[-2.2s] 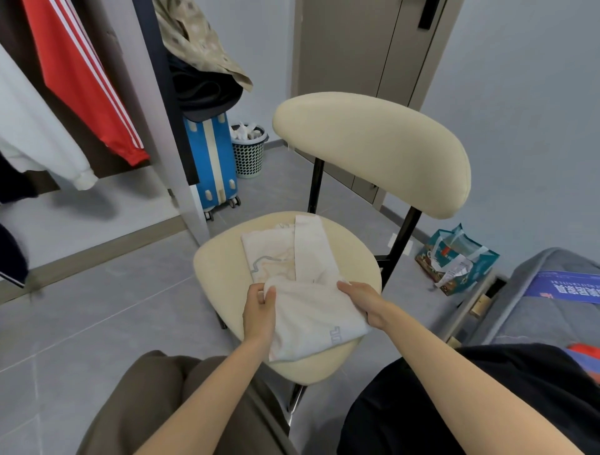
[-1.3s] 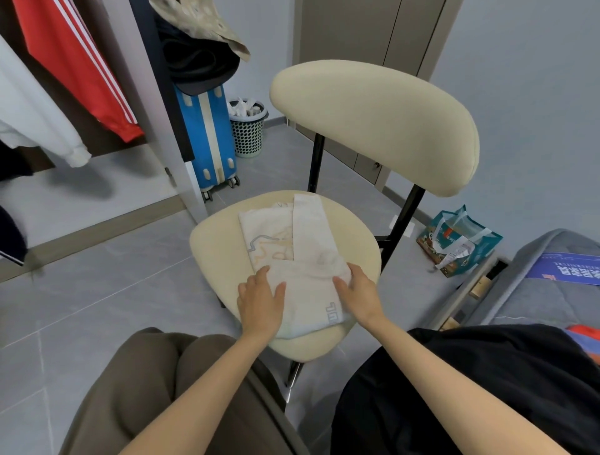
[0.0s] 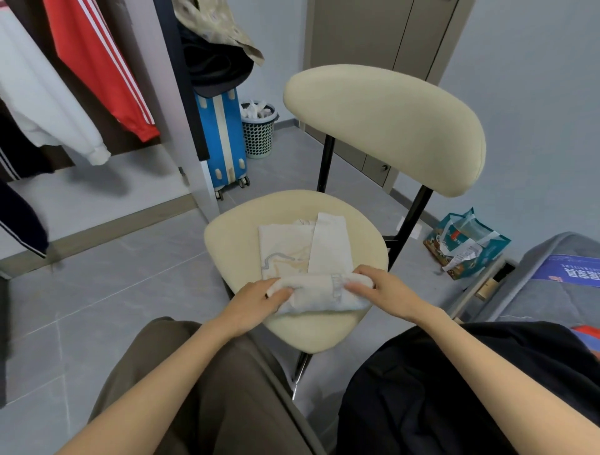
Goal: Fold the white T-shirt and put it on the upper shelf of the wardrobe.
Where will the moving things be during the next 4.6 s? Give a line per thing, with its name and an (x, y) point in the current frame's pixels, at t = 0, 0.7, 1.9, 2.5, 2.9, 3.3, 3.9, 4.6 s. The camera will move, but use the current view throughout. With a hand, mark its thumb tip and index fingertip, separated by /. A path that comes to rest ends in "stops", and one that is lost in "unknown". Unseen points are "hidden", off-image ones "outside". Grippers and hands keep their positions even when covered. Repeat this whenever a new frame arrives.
white T-shirt: (311, 272) (323, 259) (315, 271) (243, 228) (67, 92) outside hidden outside
left hand: (291, 287)/(292, 294) (285, 222)/(283, 224) (297, 240)/(273, 235) (206, 199)/(194, 197) outside unknown
right hand: (344, 282)/(348, 287) (356, 251)/(360, 252) (332, 248)/(348, 260) (254, 195)/(268, 199) (60, 4)/(92, 31) outside unknown

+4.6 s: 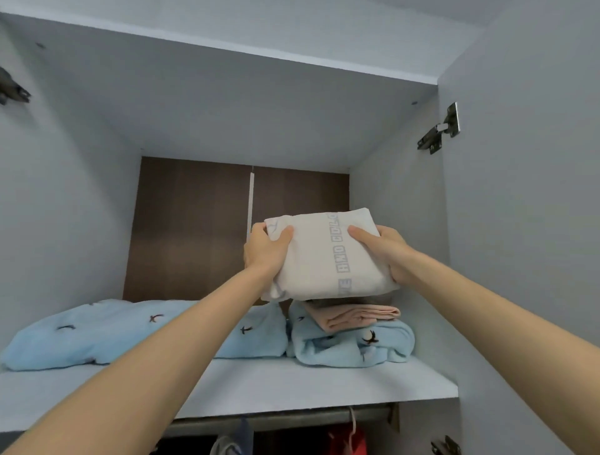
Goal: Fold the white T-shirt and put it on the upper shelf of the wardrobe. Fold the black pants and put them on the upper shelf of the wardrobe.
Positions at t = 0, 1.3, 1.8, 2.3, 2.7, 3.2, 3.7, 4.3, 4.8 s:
white T-shirt: (324, 255) (336, 286) (347, 282) (347, 282) (347, 282) (347, 282) hidden hidden hidden
left hand: (287, 223)/(273, 224) (323, 268)/(328, 270) (338, 260)/(342, 249) (338, 356)/(340, 324) outside unknown
right hand: (350, 226)/(351, 234) (343, 268)/(340, 270) (360, 263)/(352, 255) (397, 367)/(384, 348) outside unknown

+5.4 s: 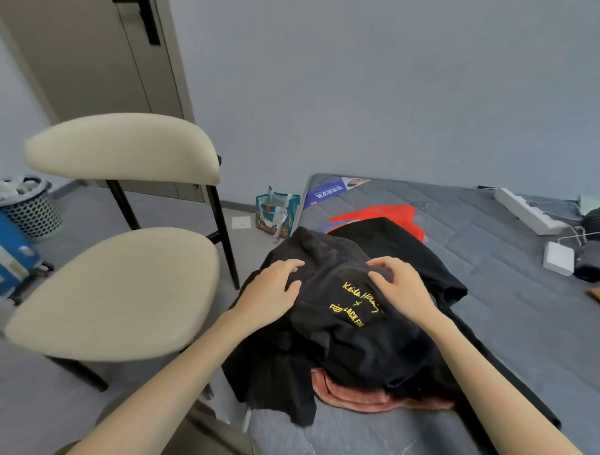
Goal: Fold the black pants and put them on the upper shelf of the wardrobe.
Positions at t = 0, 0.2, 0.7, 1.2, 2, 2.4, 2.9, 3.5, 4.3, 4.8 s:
black pants with yellow print: (328, 324) (333, 321) (328, 317) (325, 335) (320, 335) (323, 325) (189, 274) outside outside outside
left hand: (300, 279)/(304, 257) (319, 270)/(323, 249) (318, 255)/(342, 217) (302, 291)/(323, 266) (326, 285)/(339, 268) (266, 251)/(265, 247) (11, 244)/outside unknown
right hand: (369, 274)/(366, 264) (383, 289)/(412, 288) (372, 290)/(370, 276) (374, 324)/(405, 306) (356, 305)/(376, 301) (337, 289)/(349, 258) (115, 150)/(105, 134) outside outside outside

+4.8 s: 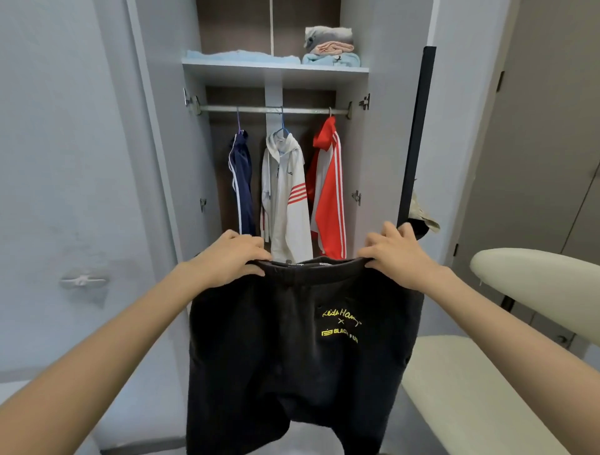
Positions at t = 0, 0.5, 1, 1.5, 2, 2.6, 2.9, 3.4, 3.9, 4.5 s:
black pants with yellow print: (300, 361) (325, 345) (341, 359) (316, 348) (343, 351) (367, 357) (344, 373) (326, 369) (363, 281) (485, 342)
left hand: (267, 268)/(273, 268) (310, 254)/(308, 256) (329, 268)/(324, 263) (343, 260)/(326, 257) (295, 289)/(294, 281) (331, 319)/(325, 315) (318, 293)/(312, 291) (294, 287)/(290, 283) (342, 205)/(339, 207) (463, 318)/(471, 317)
right hand: (363, 259)/(355, 254) (349, 250)/(340, 247) (354, 258)/(352, 272) (349, 278)/(351, 264) (344, 268)/(356, 261) (384, 280)/(399, 275) (380, 299)/(391, 277) (371, 307)/(383, 290) (408, 209)/(418, 204) (573, 357)/(569, 342)

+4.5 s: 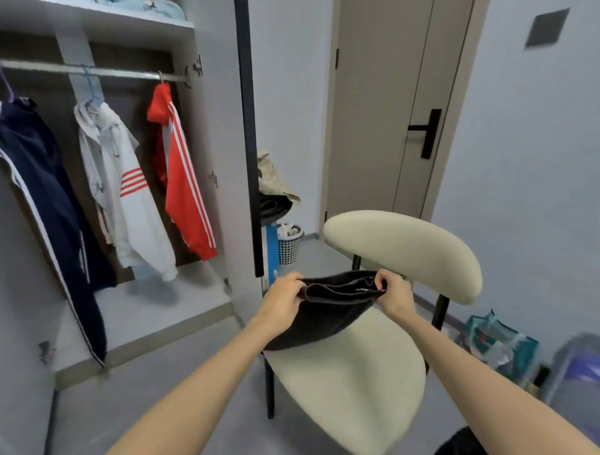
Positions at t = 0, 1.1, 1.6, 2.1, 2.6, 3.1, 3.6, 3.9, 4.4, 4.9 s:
black pants with yellow print: (323, 311) (352, 372) (360, 370) (370, 376) (360, 365) (347, 364) (351, 367) (365, 373) (361, 385) (345, 377)
left hand: (301, 294)/(309, 291) outside/(414, 447) outside/(412, 441) (437, 423)/(429, 425) (344, 345)/(344, 335) (398, 431)/(380, 384) (374, 437)/(388, 404) (384, 425)/(401, 402) (327, 378)/(339, 378) (314, 359)/(302, 340)
right hand: (388, 302)/(383, 291) (471, 414)/(457, 405) (475, 407)/(464, 398) (486, 387)/(479, 378) (397, 360)/(393, 337) (401, 390)/(400, 371) (411, 395)/(416, 379) (434, 385)/(433, 374) (386, 330)/(380, 326) (356, 361)/(354, 343)

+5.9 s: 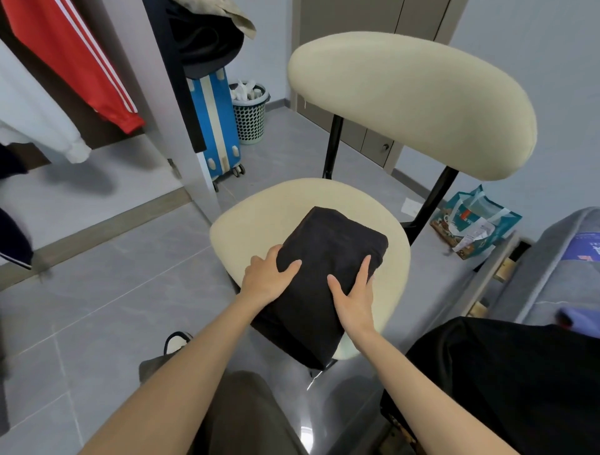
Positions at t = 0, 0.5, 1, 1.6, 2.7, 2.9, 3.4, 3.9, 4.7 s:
black pants with yellow print: (317, 281) (314, 281) (303, 302) (167, 279) hidden hidden hidden hidden hidden
left hand: (301, 259)/(282, 245) (288, 264)/(262, 254) (277, 276)/(252, 260) (80, 256)/(45, 229) unknown
right hand: (329, 273)/(367, 253) (328, 257)/(359, 240) (309, 280)/(344, 248) (169, 243)/(227, 170) unknown

